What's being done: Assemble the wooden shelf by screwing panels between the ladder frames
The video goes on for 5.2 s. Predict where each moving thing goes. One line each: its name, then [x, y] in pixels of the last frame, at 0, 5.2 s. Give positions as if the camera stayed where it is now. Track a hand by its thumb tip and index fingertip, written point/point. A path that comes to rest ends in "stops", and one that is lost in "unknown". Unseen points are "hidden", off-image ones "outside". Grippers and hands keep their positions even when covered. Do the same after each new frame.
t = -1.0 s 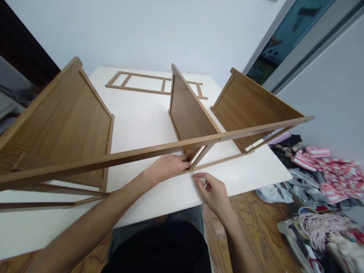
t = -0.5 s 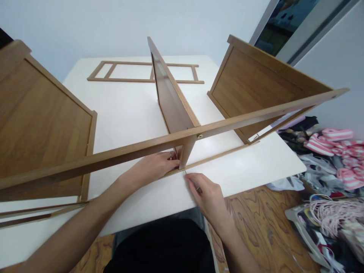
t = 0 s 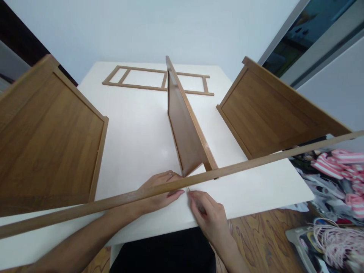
partly assembled wooden shelf: [188, 136] [180, 113]
left hand: [181, 189]/[183, 186] [194, 104]/[194, 124]

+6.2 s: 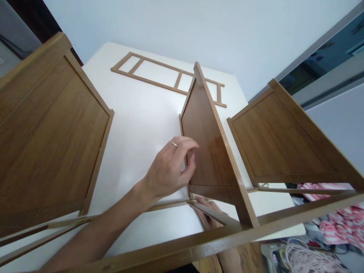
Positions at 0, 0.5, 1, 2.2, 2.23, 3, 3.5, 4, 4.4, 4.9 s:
metal hex key: hidden hidden hidden [216, 231] [216, 231] [199, 218] hidden hidden hidden hidden
left hand: [190, 158]/[199, 152] [188, 197]/[187, 196] [187, 204]/[186, 197] [188, 203]/[188, 195] [188, 204]/[188, 195] [193, 225]/[193, 224] [188, 216]/[179, 219] [188, 213]/[179, 217] [187, 214]/[180, 217] [183, 202]/[188, 187]
right hand: [199, 210]/[194, 201] [198, 206]/[194, 197] [196, 206]/[193, 195] [212, 221]/[209, 209] [212, 224]/[209, 211] [204, 219]/[204, 212] [196, 223]/[189, 215] [196, 222]/[188, 207] [198, 221]/[187, 208] [200, 220]/[190, 211]

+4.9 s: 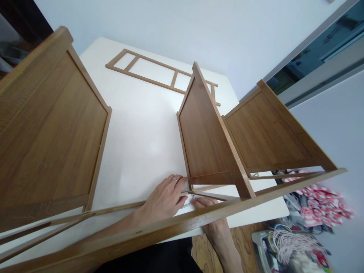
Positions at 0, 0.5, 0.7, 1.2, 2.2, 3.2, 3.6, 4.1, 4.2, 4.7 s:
partly assembled wooden shelf: [206, 143] [206, 142] [206, 142] [207, 144] [211, 157] stops
left hand: [184, 194]/[188, 180] [188, 197]/[190, 179] [187, 195]/[189, 180] [188, 150]/[198, 145] [227, 120]/[216, 133] [227, 119]/[215, 132] [228, 119]/[217, 132] [232, 119]/[218, 131] stops
right hand: [200, 209]/[190, 202] [199, 209]/[191, 201] [200, 209]/[191, 201] [200, 207]/[190, 201] [197, 208]/[188, 203] [198, 209]/[188, 204] [196, 213]/[195, 210] [201, 210]/[199, 208] [204, 210]/[203, 207] [202, 207]/[198, 207]

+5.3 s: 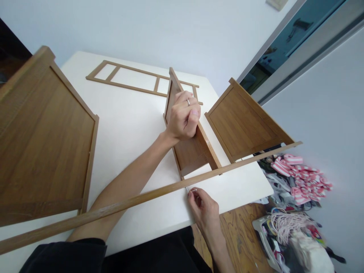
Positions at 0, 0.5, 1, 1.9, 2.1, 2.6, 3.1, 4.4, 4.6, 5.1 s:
partly assembled wooden shelf: [189, 146] [188, 146] [189, 146] [188, 146] [188, 146] [188, 145] [190, 148] [185, 133] stops
left hand: [198, 108]/[195, 122] [198, 108]/[195, 122] [198, 108]/[195, 121] [199, 108]/[194, 121] [198, 108]/[194, 121] [199, 107]/[195, 121] [196, 110]/[203, 114] [186, 180]/[181, 178] [187, 181]/[183, 179] [188, 181]/[184, 180]
right hand: [191, 192]/[189, 195] [191, 193]/[188, 196] [191, 194]/[188, 194] [190, 195]/[186, 194] [190, 192]/[188, 195] [193, 192]/[193, 185] [190, 193]/[195, 182] [190, 192]/[193, 187] stops

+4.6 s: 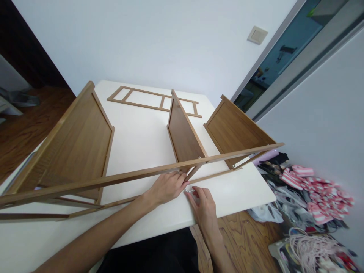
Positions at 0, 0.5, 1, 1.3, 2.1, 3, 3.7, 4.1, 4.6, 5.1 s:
partly assembled wooden shelf: [184, 140] [184, 140] [184, 134] [181, 126] [177, 89] [172, 77] [175, 78] [174, 92] [182, 108] [191, 97]
metal hex key: [190, 191] [190, 191] [192, 189] [193, 177] [196, 134] hidden hidden hidden [206, 88] [218, 88]
small metal screw: hidden hidden [188, 185] [189, 176] [191, 136] hidden hidden hidden [200, 99] [209, 104]
left hand: [187, 181]/[183, 180] [187, 182]/[184, 181] [189, 175]/[183, 178] [191, 160]/[184, 164] [197, 117]/[189, 122] [181, 77]/[174, 75] [179, 110]/[179, 113] [179, 104]/[178, 114] [184, 129]/[185, 143] [208, 133]/[203, 123]
right hand: [189, 192]/[191, 189] [189, 193]/[191, 188] [191, 190]/[194, 185] [192, 179]/[194, 171] [193, 137]/[197, 131] [187, 79]/[192, 79] [187, 85]/[193, 84] [185, 62]/[192, 72] [199, 90]/[206, 96] [214, 92]/[210, 104]

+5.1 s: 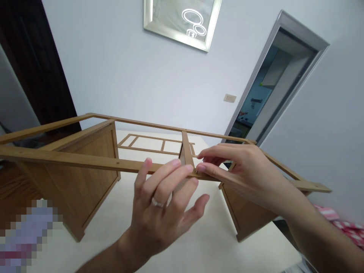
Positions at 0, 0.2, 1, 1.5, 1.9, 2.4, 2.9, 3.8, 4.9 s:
partly assembled wooden shelf: [185, 167] [184, 169] [185, 179] [185, 184] stops
metal hex key: [200, 162] [201, 163] [212, 183] [182, 158] [198, 159] [205, 162] [204, 170] [195, 161] [209, 176]
left hand: [199, 189]/[194, 185] [198, 179]/[194, 175] [186, 180]/[180, 159] [185, 174]/[186, 166] stops
right hand: [198, 165]/[198, 170] [200, 164]/[196, 168] [199, 169]/[199, 181] [190, 161]/[195, 168] [192, 152]/[196, 160] [214, 165]/[211, 168] [234, 199]/[204, 185] [173, 153]/[176, 155] [214, 192]/[228, 200]

